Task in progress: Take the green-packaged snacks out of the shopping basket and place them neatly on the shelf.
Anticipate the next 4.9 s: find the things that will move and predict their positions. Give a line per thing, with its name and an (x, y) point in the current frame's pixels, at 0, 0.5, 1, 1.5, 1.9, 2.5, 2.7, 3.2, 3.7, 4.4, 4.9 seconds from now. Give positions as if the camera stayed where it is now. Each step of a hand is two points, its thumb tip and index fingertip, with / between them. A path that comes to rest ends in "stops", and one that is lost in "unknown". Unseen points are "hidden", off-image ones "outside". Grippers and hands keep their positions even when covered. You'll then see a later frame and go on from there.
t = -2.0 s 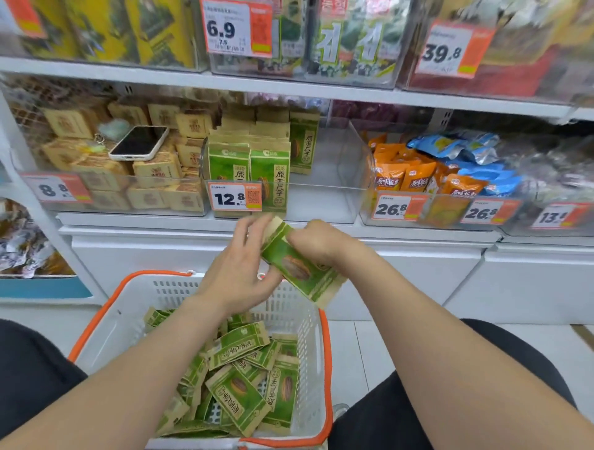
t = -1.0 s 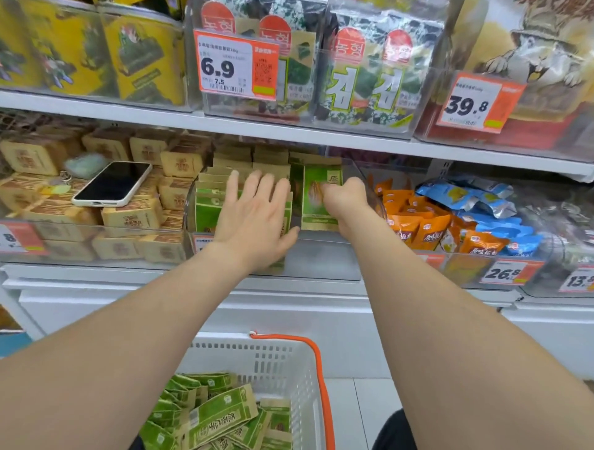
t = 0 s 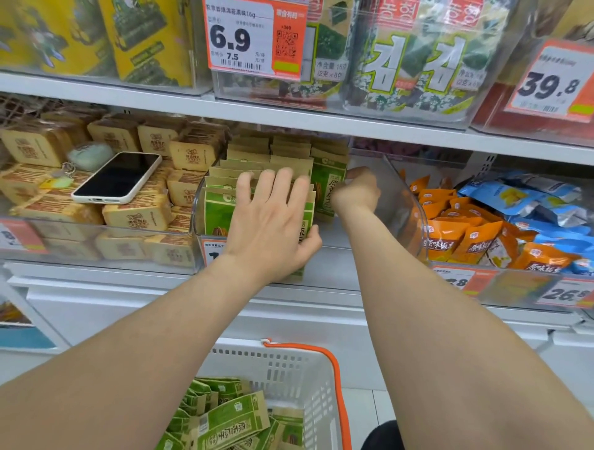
green sunflower seed packet: outside outside outside outside outside outside outside outside outside (299, 438) (353, 260)
left hand: (313, 227)/(293, 188) (313, 226)/(294, 188) (316, 222)/(303, 184) (293, 301)/(283, 300) (276, 415)/(273, 409) outside outside outside outside (255, 311)/(264, 331) (325, 186)/(310, 206)
right hand: (342, 185)/(350, 177) (315, 201)/(314, 194) (346, 206)/(337, 197) (326, 270)/(321, 264) outside/(317, 446) outside outside outside outside (297, 331)/(294, 339) (363, 186)/(350, 217)

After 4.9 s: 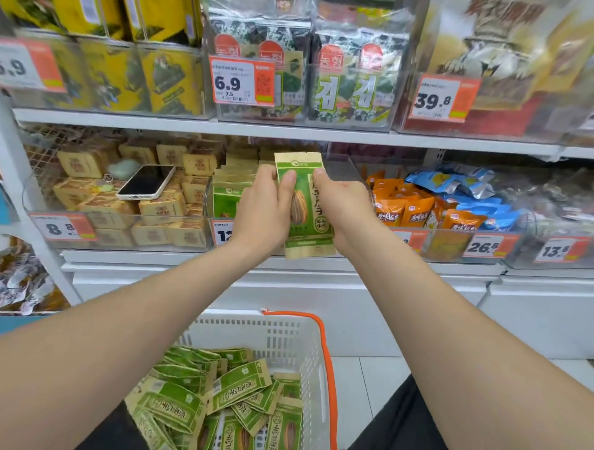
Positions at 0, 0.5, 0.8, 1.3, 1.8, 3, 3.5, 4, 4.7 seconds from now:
green sunflower seed packet: (305, 205) (323, 188) (315, 177) (307, 184) stops
green sunflower seed packet: (239, 385) (239, 385) (239, 385) (239, 385) (239, 385) (239, 385) (239, 385) (249, 383) outside
left hand: (291, 170)/(284, 185) (286, 194)/(274, 179) (295, 208)/(277, 181) (292, 207)/(276, 179) (292, 206)/(276, 177) (276, 269)/(266, 268) (243, 359)/(244, 358) (247, 411)/(260, 359) (248, 433)/(253, 425)
right hand: (317, 170)/(314, 194) (323, 168)/(337, 177) (315, 164)/(329, 167) (315, 187)/(319, 179) (301, 181)/(312, 186) (291, 219)/(300, 227) (280, 336)/(276, 339) (258, 326)/(256, 323) (263, 328)/(260, 327)

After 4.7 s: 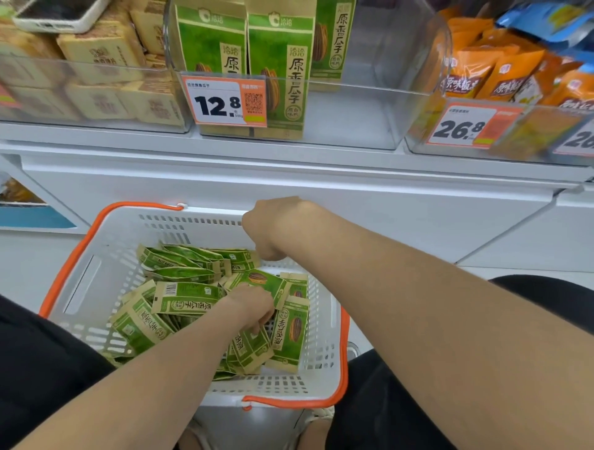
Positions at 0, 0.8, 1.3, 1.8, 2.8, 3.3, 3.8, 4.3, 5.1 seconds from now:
green sunflower seed packet: (249, 341) (283, 208) (299, 96) (310, 23) (372, 20) (342, 30) (336, 35) (334, 39) (331, 46)
left hand: (254, 328)/(259, 322) (258, 173)/(267, 194) (323, 75)/(307, 67) outside (318, 4)/outside (313, 59)/outside (310, 59)/(288, 1) (303, 61)/outside (266, 293)/(268, 290)
right hand: (267, 235)/(263, 234) (324, 167)/(336, 176) (350, 29)/(338, 51) outside/(348, 2) outside (371, 28)/(366, 12) (318, 37)/(338, 50) (346, 32)/(355, 41) (344, 320)/(338, 307)

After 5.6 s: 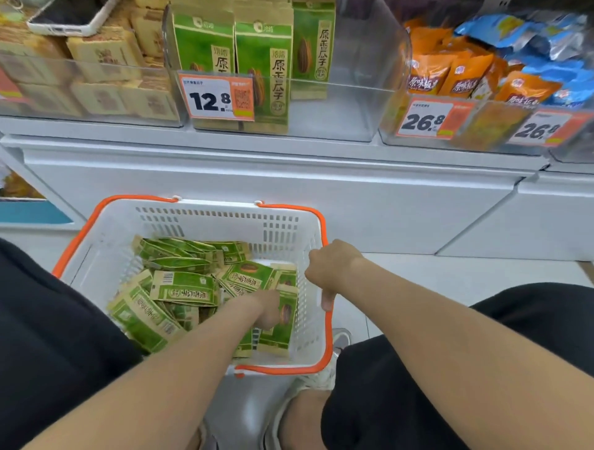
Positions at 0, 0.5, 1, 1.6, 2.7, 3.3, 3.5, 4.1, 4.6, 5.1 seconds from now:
green sunflower seed packet: (278, 321) (285, 321) (281, 284) (275, 164) (333, 23) (315, 44) (317, 43) (314, 45) stops
left hand: (269, 314)/(272, 301) (287, 321)/(269, 288) (279, 274)/(276, 269) (249, 136)/(253, 160) (280, 54)/(268, 13) (282, 60)/(270, 9) (279, 60)/(269, 5) (279, 62)/outside (266, 72)/(256, 58) (246, 236)/(244, 234)
right hand: (325, 294)/(332, 280) (322, 285)/(326, 274) (314, 260)/(305, 253) (277, 150)/(277, 147) (332, 10)/outside (301, 57)/(341, 31) (297, 55)/(352, 26) (304, 56)/(316, 60) (300, 46)/(301, 55) (306, 272)/(294, 248)

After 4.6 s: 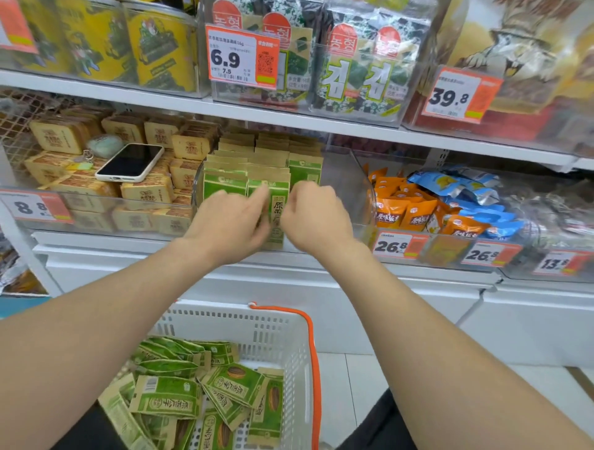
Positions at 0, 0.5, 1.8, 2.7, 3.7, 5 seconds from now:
green sunflower seed packet: (236, 383) (236, 383) (257, 346) (266, 276) (306, 184) (305, 189)
left hand: (268, 216)/(262, 206) (238, 343)/(236, 340) (279, 359)/(259, 343) (239, 229)/(249, 245) (295, 196)/(270, 165) (257, 285)/(252, 286)
right hand: (294, 204)/(295, 207) (295, 384)/(283, 357) (282, 348)/(278, 345) (258, 237)/(286, 233) (313, 175)/(315, 166) (286, 284)/(285, 284)

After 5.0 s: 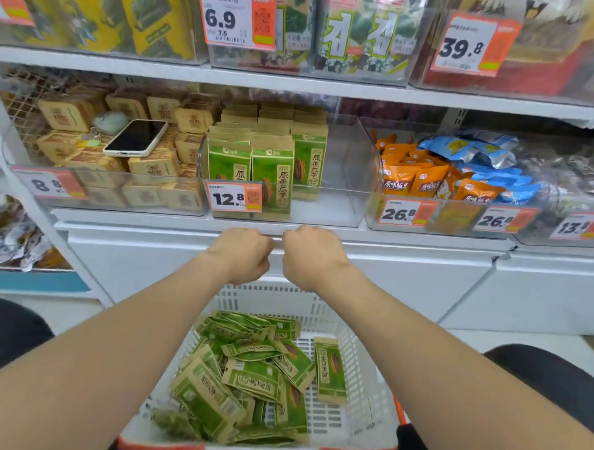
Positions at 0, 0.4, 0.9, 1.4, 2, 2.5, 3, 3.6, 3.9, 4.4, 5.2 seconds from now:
green sunflower seed packet: (209, 399) (209, 399) (205, 411) (249, 347) (262, 312) (281, 314) (305, 215) (325, 141) (311, 161) (306, 168) (311, 165)
left hand: (264, 255)/(260, 256) (205, 361)/(222, 359) (200, 392)/(211, 387) (239, 330)/(247, 335) (242, 284)/(256, 294) (280, 263)/(289, 272) (297, 181)/(298, 201) (286, 179)/(276, 135) (301, 174)/(267, 137) (295, 173)/(270, 135) (284, 226)/(282, 222)
right hand: (292, 253)/(292, 252) (292, 365)/(286, 368) (275, 377)/(268, 378) (280, 361)/(269, 320) (269, 328)/(274, 329) (297, 262)/(297, 282) (315, 179)/(308, 184) (328, 110)/(326, 117) (312, 135)/(313, 142) (301, 173)/(320, 163) (317, 224)/(317, 225)

